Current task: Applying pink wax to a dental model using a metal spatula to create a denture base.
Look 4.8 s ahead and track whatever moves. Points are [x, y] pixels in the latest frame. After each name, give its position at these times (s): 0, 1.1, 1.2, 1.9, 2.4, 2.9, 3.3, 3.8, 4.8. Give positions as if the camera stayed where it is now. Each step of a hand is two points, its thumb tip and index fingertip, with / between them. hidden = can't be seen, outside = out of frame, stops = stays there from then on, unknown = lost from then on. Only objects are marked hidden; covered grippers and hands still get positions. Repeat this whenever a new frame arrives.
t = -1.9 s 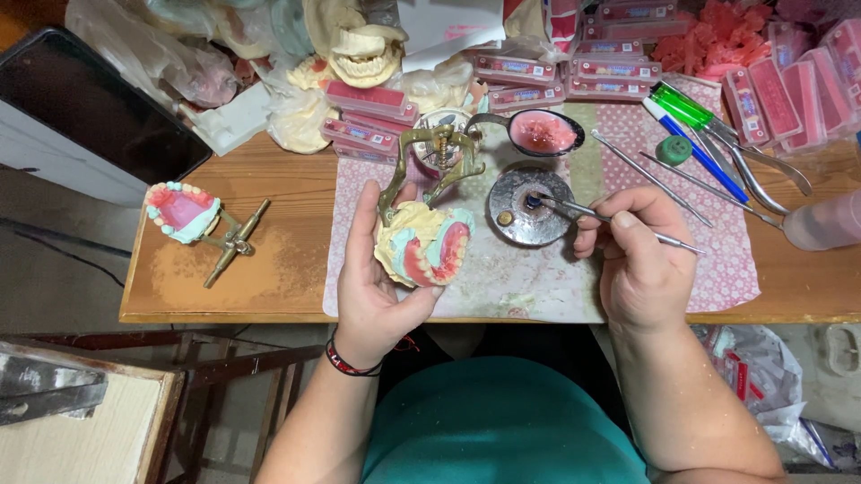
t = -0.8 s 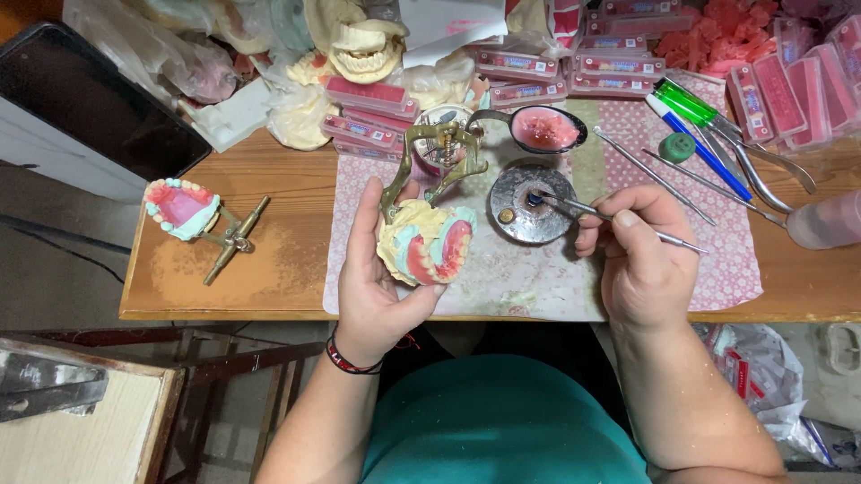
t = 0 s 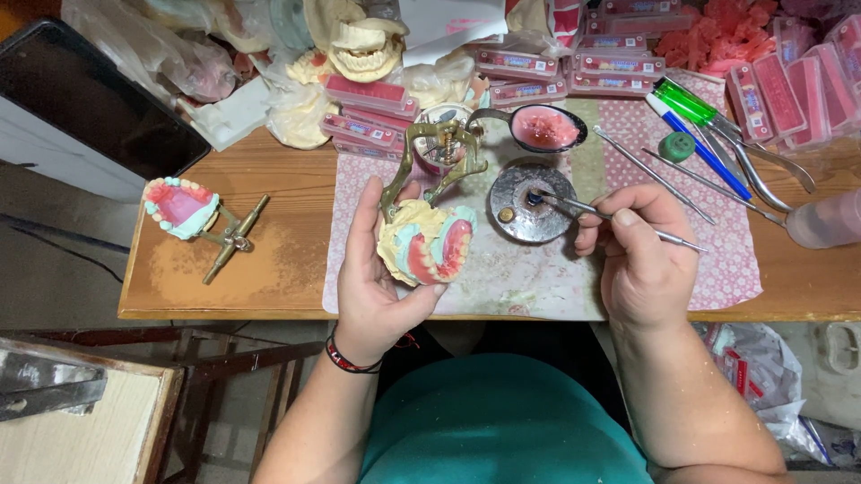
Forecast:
metal wax spatula: [615, 221] [619, 221] [618, 222] [551, 281] [545, 279] [552, 274] [554, 284] [551, 283] [559, 283]
left hand: [443, 285]/[375, 184] [442, 282]/[375, 184] [443, 282]/[376, 184] [446, 285]/[383, 187] [448, 286]/[386, 188] [449, 290]/[392, 190] stops
right hand: [617, 215]/[608, 209] [619, 214]/[611, 210] [618, 215]/[610, 210] [553, 288]/[530, 279] [547, 289]/[524, 280] [554, 284]/[531, 271] [556, 290]/[532, 283] [553, 289]/[529, 283] [562, 288]/[536, 280]

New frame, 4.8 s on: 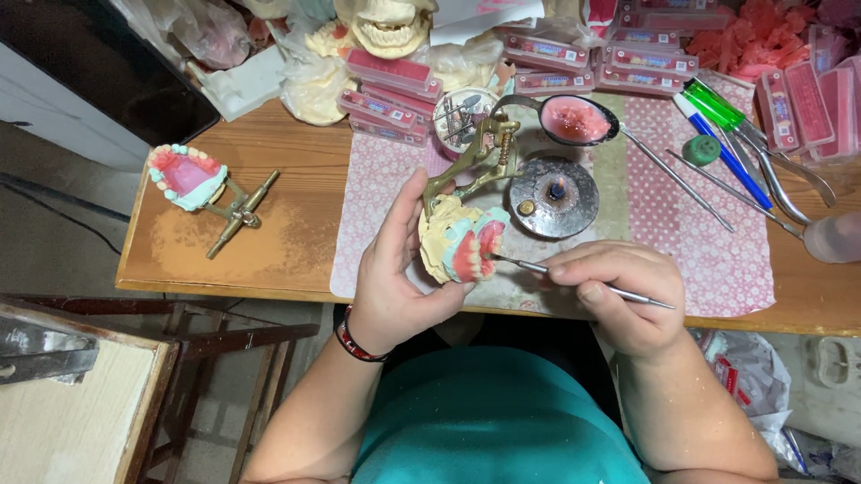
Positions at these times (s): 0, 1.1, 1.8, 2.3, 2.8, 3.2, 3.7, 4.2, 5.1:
metal wax spatula: [583, 281] [582, 275] [672, 159] [670, 157] [587, 231] [580, 254] [575, 264] [585, 261] [596, 252]
right hand: [587, 287]/[558, 277] [585, 286]/[561, 277] [704, 148]/[671, 149] [695, 149]/[663, 142] [620, 226]/[590, 226] [595, 257]/[568, 248] [590, 272]/[561, 260] [603, 270]/[576, 258] [621, 261]/[593, 249]

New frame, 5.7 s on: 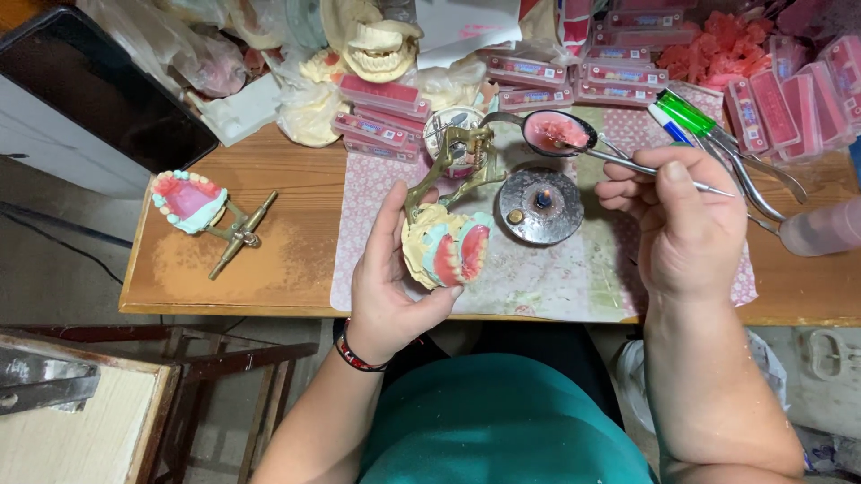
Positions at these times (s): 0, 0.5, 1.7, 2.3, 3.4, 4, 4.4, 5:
metal wax spatula: [646, 171] [638, 165] [568, 268] [580, 267] [557, 278] [564, 267] [569, 283] [571, 278]
right hand: [667, 163]/[642, 159] [670, 163]/[641, 154] [587, 277]/[563, 266] [607, 282]/[575, 266] [577, 286]/[543, 274] [583, 280]/[551, 266] [588, 293]/[554, 282] [591, 293]/[560, 279]

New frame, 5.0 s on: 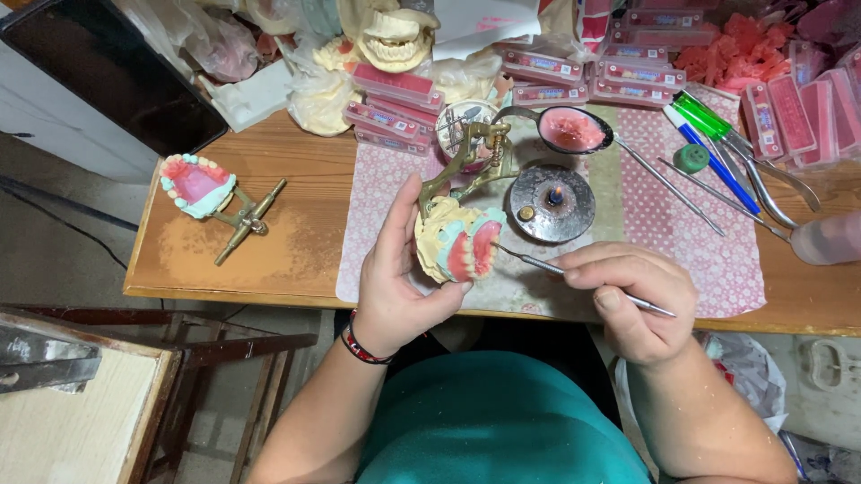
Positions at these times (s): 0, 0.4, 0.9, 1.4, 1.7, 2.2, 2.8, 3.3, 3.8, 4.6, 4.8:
metal wax spatula: [584, 278] [626, 239] [632, 216] [635, 219] [634, 219] [634, 223] [570, 256] [572, 269] [575, 266] [682, 186] [690, 189]
right hand: [605, 294]/[573, 279] [662, 246]/[619, 231] [645, 211]/[625, 207] [643, 213]/[625, 209] [642, 214]/[624, 209] [644, 217]/[625, 212] [579, 263]/[558, 256] [579, 272]/[553, 268] [601, 266]/[573, 264] [684, 186]/[669, 173] [688, 193]/[679, 181]

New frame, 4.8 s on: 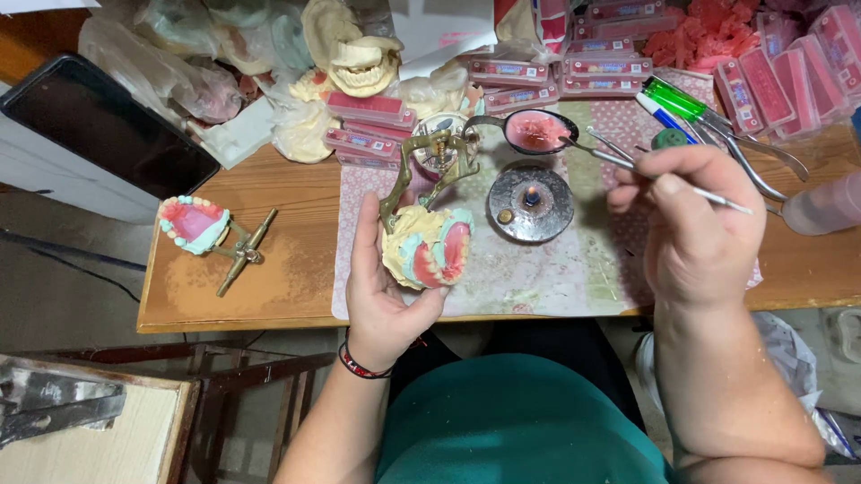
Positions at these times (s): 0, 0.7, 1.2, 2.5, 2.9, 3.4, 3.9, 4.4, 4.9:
metal wax spatula: [654, 175] [601, 220] [590, 255] [636, 171] [640, 190] [594, 228] [610, 222] stops
left hand: [444, 281]/[371, 197] [443, 274]/[362, 196] [441, 276]/[370, 195] [441, 279]/[362, 198] [446, 274]/[354, 211] [442, 281]/[370, 219] [449, 284]/[370, 212] stops
right hand: [652, 180]/[643, 168] [603, 215]/[588, 209] [599, 256]/[581, 244] [641, 168]/[630, 156] [649, 191]/[628, 173] [585, 219]/[576, 214] [601, 217]/[590, 210] stops

